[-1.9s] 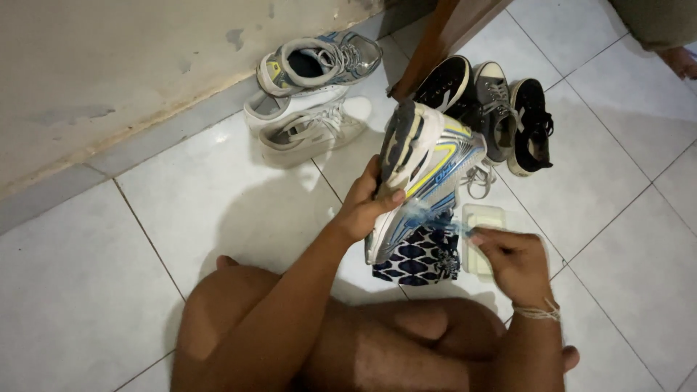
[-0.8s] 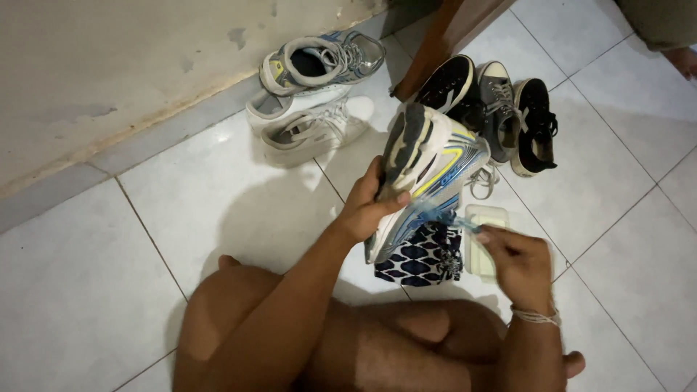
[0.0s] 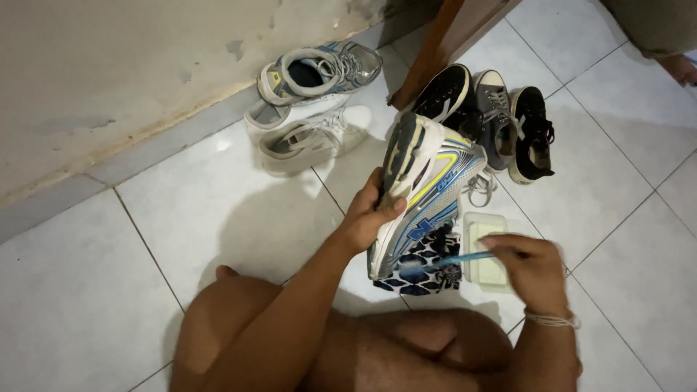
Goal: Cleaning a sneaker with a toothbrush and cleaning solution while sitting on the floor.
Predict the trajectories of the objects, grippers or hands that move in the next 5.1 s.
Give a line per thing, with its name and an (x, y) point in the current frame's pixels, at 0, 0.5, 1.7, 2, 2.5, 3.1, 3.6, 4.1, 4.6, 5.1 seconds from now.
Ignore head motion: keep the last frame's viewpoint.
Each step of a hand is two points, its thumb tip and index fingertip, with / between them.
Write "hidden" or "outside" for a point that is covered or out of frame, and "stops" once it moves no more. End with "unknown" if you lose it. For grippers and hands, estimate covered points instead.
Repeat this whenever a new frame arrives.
blue toothbrush: (470, 257) (479, 234) (518, 222) (529, 222) (506, 221) (496, 226) (503, 222) (510, 226) (502, 227) (492, 217)
left hand: (403, 204)/(401, 173) (393, 194)/(400, 168) (414, 201)/(405, 172) (408, 196)/(403, 172) (404, 198)/(407, 183) (412, 210)/(411, 184) (421, 206)/(402, 178) (420, 201)/(402, 175) (405, 200)/(408, 184) (413, 190)/(392, 167)
right hand: (492, 249)/(489, 238) (519, 241)/(530, 242) (558, 210)/(574, 219) (573, 215)/(580, 221) (538, 217)/(550, 219) (517, 223)/(531, 222) (515, 230)/(520, 222) (550, 215)/(565, 224) (530, 230)/(543, 223) (518, 202)/(537, 206)

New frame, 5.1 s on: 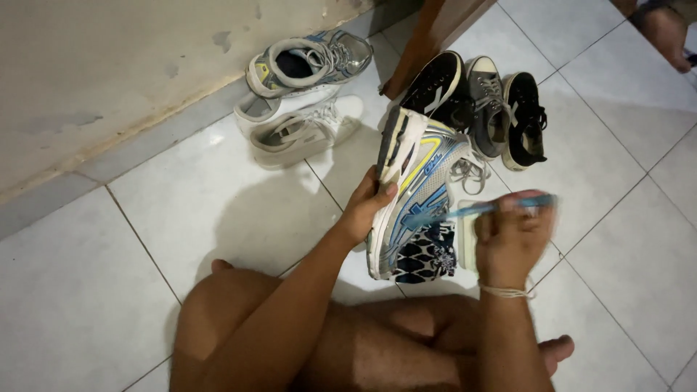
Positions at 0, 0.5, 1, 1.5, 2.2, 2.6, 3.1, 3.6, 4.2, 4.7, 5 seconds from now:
silver and blue running sneaker: (415, 189) (413, 190) (413, 188) (408, 186) (404, 189) (403, 195) (405, 198) (404, 197) (401, 196) (397, 197) (396, 197)
blue toothbrush: (485, 208) (466, 173) (480, 175) (471, 183) (459, 192) (499, 186) (491, 191) (476, 196) (493, 193) (474, 187) (455, 192)
left hand: (404, 182)/(385, 160) (396, 192)/(388, 166) (398, 186)/(385, 159) (396, 184)/(375, 162) (386, 178)/(378, 162) (378, 185)/(391, 183) (377, 184)/(393, 186) (380, 185)/(391, 179) (369, 180)/(384, 178) (362, 180)/(383, 176) (359, 179)/(382, 178)
right hand: (511, 192)/(529, 195) (481, 155)/(497, 150) (506, 154)/(525, 154) (489, 166)/(504, 162) (468, 178)/(482, 172) (529, 176)/(547, 176) (519, 177)/(541, 173) (500, 175)/(515, 176) (523, 178)/(540, 180) (503, 171)/(516, 169) (481, 172)/(492, 171)

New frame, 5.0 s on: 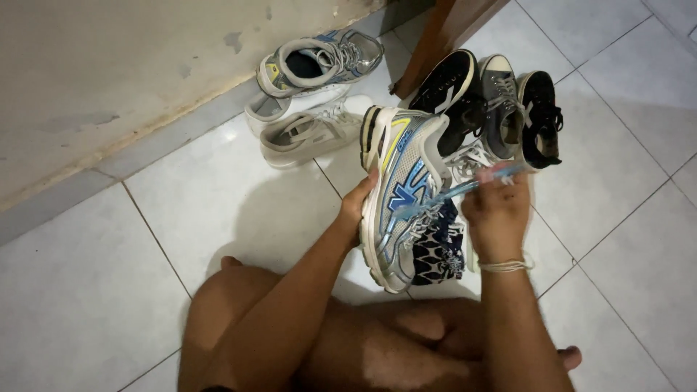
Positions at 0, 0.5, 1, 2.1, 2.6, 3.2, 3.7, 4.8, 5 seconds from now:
silver and blue running sneaker: (402, 194) (401, 194) (408, 189) (423, 200) (420, 198) (419, 197) (416, 196) (420, 203) (420, 202)
blue toothbrush: (462, 188) (467, 187) (468, 187) (510, 184) (490, 192) (479, 201) (489, 202) (502, 191) (521, 187)
left hand: (365, 175)/(389, 174) (367, 176)/(387, 173) (381, 192)/(387, 169) (413, 242)/(410, 187) (413, 235)/(406, 183) (418, 233)/(407, 181) (423, 226)/(402, 179) (404, 242)/(407, 184) (405, 242)/(409, 186)
right hand: (488, 168)/(500, 168) (484, 169)/(500, 169) (486, 176)/(503, 174) (535, 170)/(558, 168) (509, 181)/(532, 181) (501, 187)/(518, 189) (515, 191)/(534, 196) (526, 175)/(547, 175) (551, 176)/(574, 173)

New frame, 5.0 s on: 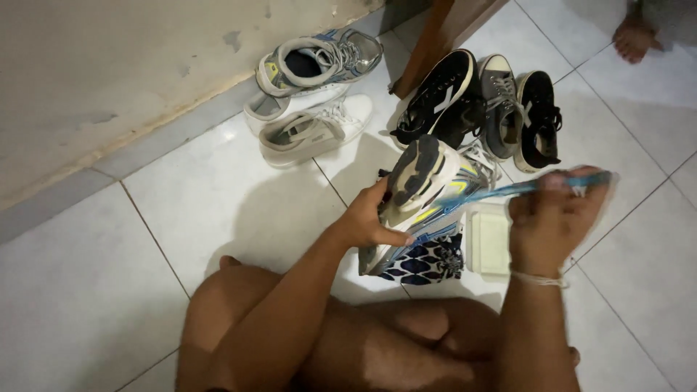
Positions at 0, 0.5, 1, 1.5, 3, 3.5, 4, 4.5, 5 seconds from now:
blue toothbrush: (523, 188) (534, 183) (520, 189) (546, 195) (491, 200) (493, 202) (500, 189) (512, 189) (504, 188)
left hand: (405, 243)/(409, 186) (402, 242)/(408, 185) (402, 241)/(406, 185) (402, 246)/(406, 189) (398, 236)/(405, 185) (403, 198)/(407, 177) (409, 192)/(408, 174) (412, 202)/(414, 181) (411, 197)/(411, 177)
right hand: (553, 178)/(576, 176) (565, 168)/(582, 168) (554, 173)/(572, 176) (589, 181)/(610, 189) (507, 183)/(527, 181) (508, 192)/(531, 188) (526, 173)/(539, 171) (543, 170)/(557, 164) (536, 171)/(554, 172)

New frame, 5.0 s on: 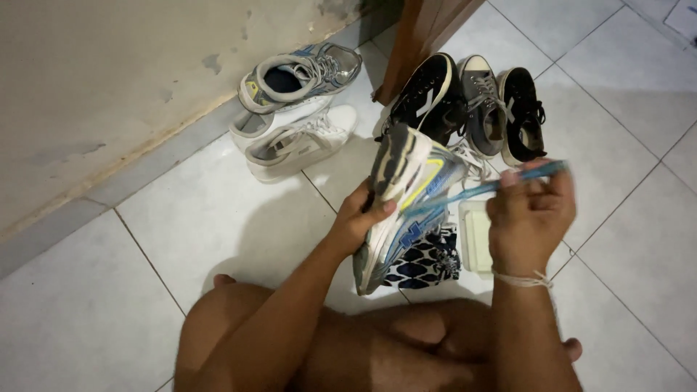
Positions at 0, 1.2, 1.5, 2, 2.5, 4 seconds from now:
silver and blue running sneaker: (406, 203) (396, 205) (392, 206) (392, 208) (386, 205) (376, 206)
blue toothbrush: (485, 188) (451, 208) (444, 209) (447, 209) (443, 202) (480, 189)
left hand: (395, 203)/(396, 184) (359, 188)/(377, 187) (350, 184)/(373, 186) (355, 184)/(377, 188) (354, 178)/(377, 185) (331, 188)/(355, 175)
right hand: (513, 169)/(531, 168) (468, 185)/(485, 179) (460, 186)/(475, 181) (465, 186)/(478, 182) (464, 189)/(480, 182) (521, 167)/(527, 171)

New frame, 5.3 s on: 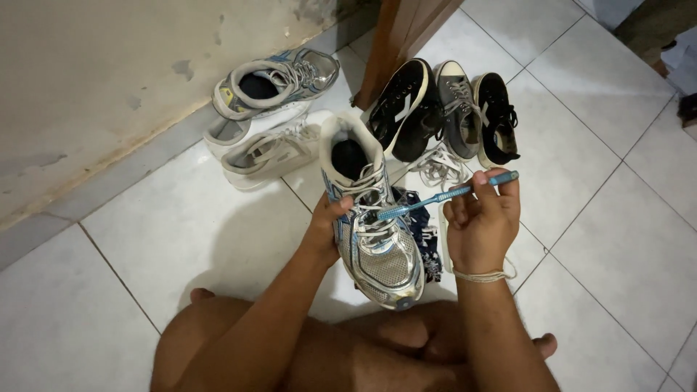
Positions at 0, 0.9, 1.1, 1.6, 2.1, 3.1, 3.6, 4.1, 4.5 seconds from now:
silver and blue running sneaker: (370, 212) (367, 225) (371, 231) (371, 240) (370, 239) (343, 193) (343, 195) (332, 214) (351, 189)
blue toothbrush: (449, 195) (437, 209) (429, 219) (432, 227) (424, 221) (427, 206) (511, 175) (507, 190) (427, 196)
left hand: (351, 201)/(350, 177) (346, 218)/(358, 190) (349, 218)/(366, 195) (355, 236)/(369, 196) (351, 237)/(365, 197) (351, 208)/(318, 170) (324, 206)/(326, 175) (300, 211)/(340, 161) (368, 206)/(317, 169)
right hand: (484, 173)/(492, 174) (459, 179)/(470, 175) (448, 188)/(455, 181) (443, 196)/(452, 187) (440, 189)/(447, 183) (440, 183)/(448, 175) (543, 163)/(556, 169) (534, 176)/(543, 174) (411, 202)/(409, 186)

